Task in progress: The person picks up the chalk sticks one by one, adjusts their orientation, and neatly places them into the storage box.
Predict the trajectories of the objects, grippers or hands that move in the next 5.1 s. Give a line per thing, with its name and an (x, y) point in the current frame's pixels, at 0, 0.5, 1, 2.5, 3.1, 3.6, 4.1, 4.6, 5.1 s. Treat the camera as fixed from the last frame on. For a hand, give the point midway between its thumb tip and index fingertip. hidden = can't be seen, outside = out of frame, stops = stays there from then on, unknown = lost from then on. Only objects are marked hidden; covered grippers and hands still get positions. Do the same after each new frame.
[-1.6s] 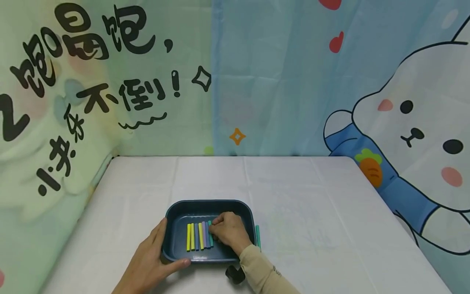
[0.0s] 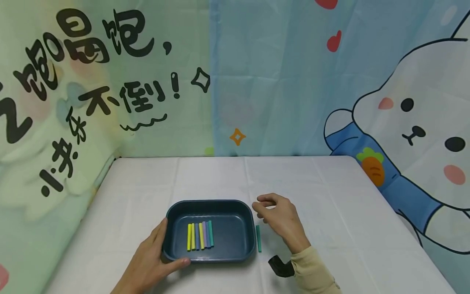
teal chalk stick: (258, 238) (258, 238) (258, 238) (261, 235) (261, 232) (259, 225) (249, 219) (241, 217) (230, 215)
right hand: (269, 198) (279, 205) (276, 220) (275, 220) (274, 216) (272, 210) (263, 205) (256, 202) (245, 201)

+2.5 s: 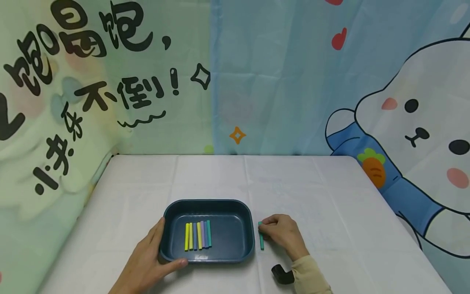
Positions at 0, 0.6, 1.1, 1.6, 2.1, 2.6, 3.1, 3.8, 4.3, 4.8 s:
teal chalk stick: (261, 236) (260, 233) (259, 227) (249, 221) (241, 218) (229, 216) (220, 219) (215, 228) (213, 231) (212, 232)
right hand: (275, 221) (274, 217) (272, 210) (263, 205) (255, 202) (245, 201) (237, 205) (232, 213) (231, 217) (230, 218)

